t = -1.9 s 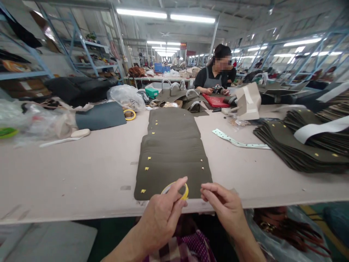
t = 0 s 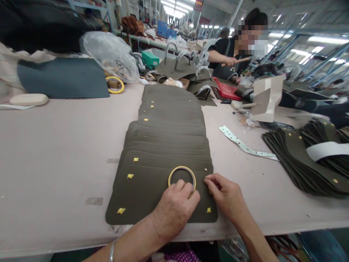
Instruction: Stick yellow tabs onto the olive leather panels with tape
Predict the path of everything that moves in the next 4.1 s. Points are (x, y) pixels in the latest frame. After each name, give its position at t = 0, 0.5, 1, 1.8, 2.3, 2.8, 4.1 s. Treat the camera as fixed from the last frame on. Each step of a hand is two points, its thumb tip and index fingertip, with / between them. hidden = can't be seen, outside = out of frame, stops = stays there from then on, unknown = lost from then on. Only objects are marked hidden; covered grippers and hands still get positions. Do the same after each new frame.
yellow tape roll: (182, 180) (181, 179) (182, 177) (177, 175) (179, 187) (181, 199) (184, 184)
olive leather panel: (164, 194) (164, 194) (164, 194) (166, 195) (155, 215) (162, 222) (162, 222)
left hand: (194, 199)/(193, 200) (193, 198)/(193, 200) (192, 195)/(195, 196) (186, 190)/(191, 190) (187, 203)/(196, 198) (189, 219)/(198, 205) (196, 202)/(197, 203)
right hand: (206, 180)/(205, 179) (212, 188)/(204, 185) (207, 184)/(205, 185) (218, 201)/(220, 192) (216, 216)/(214, 212) (201, 221)/(193, 222) (212, 204)/(211, 210)

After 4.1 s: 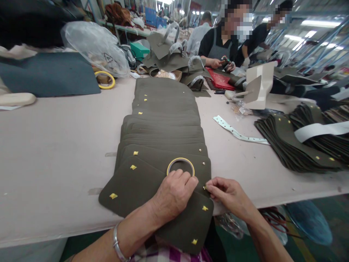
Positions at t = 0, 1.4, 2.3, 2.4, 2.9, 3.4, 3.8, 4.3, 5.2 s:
yellow tape roll: (181, 170) (182, 168) (181, 181) (179, 182) (178, 189) (184, 174) (185, 167) (181, 165) (181, 165)
left hand: (192, 185)/(193, 186) (194, 183)/(197, 181) (188, 191)/(195, 175) (188, 193)/(196, 178) (190, 201)/(199, 192) (199, 189)/(198, 195) (198, 184)/(200, 186) (193, 180)/(193, 182) (193, 180)/(192, 182)
right hand: (207, 186)/(206, 192) (207, 181)/(208, 194) (197, 189)/(191, 183) (196, 191)/(190, 187) (201, 201)/(196, 206) (204, 185)/(203, 192) (209, 169)/(207, 173) (205, 168)/(203, 171) (204, 166)/(203, 168)

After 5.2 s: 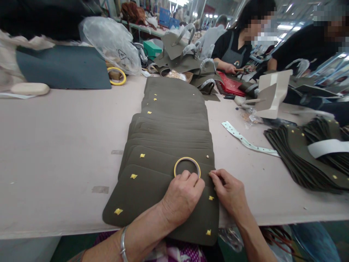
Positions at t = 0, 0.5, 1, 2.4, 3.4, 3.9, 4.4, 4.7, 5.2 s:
left hand: (199, 187)/(198, 189) (199, 186)/(198, 189) (199, 184)/(203, 183) (201, 186)/(202, 190) (195, 181)/(195, 185) (195, 180)/(195, 183) (197, 185)/(203, 183) (199, 187)/(207, 170) (200, 188)/(202, 187)
right hand: (212, 174)/(210, 175) (214, 177)/(211, 177) (210, 178)/(209, 183) (211, 173)/(209, 177) (211, 163)/(211, 157) (207, 163)/(204, 164) (212, 165)/(209, 164) (209, 186)/(203, 181) (209, 189)/(204, 190)

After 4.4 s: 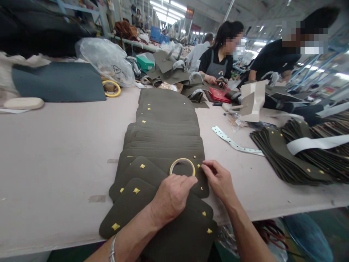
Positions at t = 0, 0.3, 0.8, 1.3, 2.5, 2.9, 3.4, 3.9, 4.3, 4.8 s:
yellow tape roll: (182, 170) (181, 175) (181, 174) (180, 172) (180, 171) (168, 160) (177, 160) (182, 168) (180, 169) (175, 167)
olive leather panel: (155, 178) (155, 178) (155, 178) (155, 178) (155, 178) (146, 177) (149, 174) stops
left hand: (190, 186)/(196, 184) (193, 188)/(199, 171) (193, 188)/(195, 188) (190, 185)/(190, 188) (191, 184)/(191, 187) (182, 168)/(183, 167) (188, 168)/(191, 156) (189, 180)/(195, 167) (189, 180)/(194, 178) (188, 180)/(187, 184)
right hand: (204, 167)/(202, 166) (201, 186)/(195, 182) (201, 189)/(197, 190) (205, 187)/(204, 190) (202, 188)/(201, 191) (206, 190)/(204, 197) (209, 200)/(205, 196) (199, 180)/(193, 175) (198, 182)/(194, 184) (202, 177)/(202, 179)

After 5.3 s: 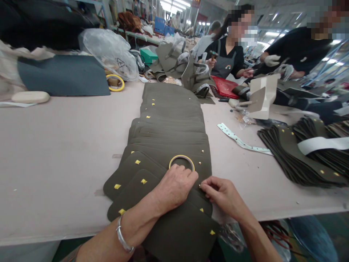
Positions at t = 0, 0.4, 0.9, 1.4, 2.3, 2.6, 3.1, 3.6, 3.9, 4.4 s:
yellow tape roll: (182, 167) (181, 167) (183, 168) (182, 166) (185, 166) (180, 162) (179, 163) (179, 164) (177, 161) (183, 168)
left hand: (191, 181)/(192, 183) (191, 181)/(192, 183) (194, 181)/(193, 184) (193, 176)/(202, 165) (197, 180)/(194, 186) (190, 176)/(190, 178) (189, 176)/(189, 178) (189, 175)/(190, 178) (189, 172)/(191, 173) (194, 178)/(201, 165)
right hand: (203, 185)/(202, 190) (202, 184)/(200, 182) (202, 187)/(199, 188) (205, 179)/(200, 177) (202, 172)/(203, 176) (203, 171)/(201, 173) (201, 168)/(199, 166) (202, 171)/(199, 171) (200, 176)/(198, 180) (202, 179)/(196, 176)

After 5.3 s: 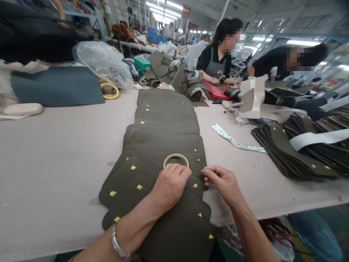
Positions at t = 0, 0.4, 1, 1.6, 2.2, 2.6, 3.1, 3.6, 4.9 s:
left hand: (189, 177)/(189, 180) (187, 178)/(189, 181) (189, 182)/(190, 184) (189, 181)/(191, 183) (191, 182)/(197, 166) (192, 182)/(197, 175) (192, 177)/(192, 180) (186, 176)/(187, 178) (186, 175)/(194, 167)
right hand: (204, 170)/(204, 173) (205, 178)/(205, 181) (203, 187)/(200, 190) (204, 190)/(201, 191) (204, 181)/(200, 177) (201, 181)/(195, 184) (200, 169)/(200, 173) (199, 164)/(198, 167) (200, 179)/(198, 181)

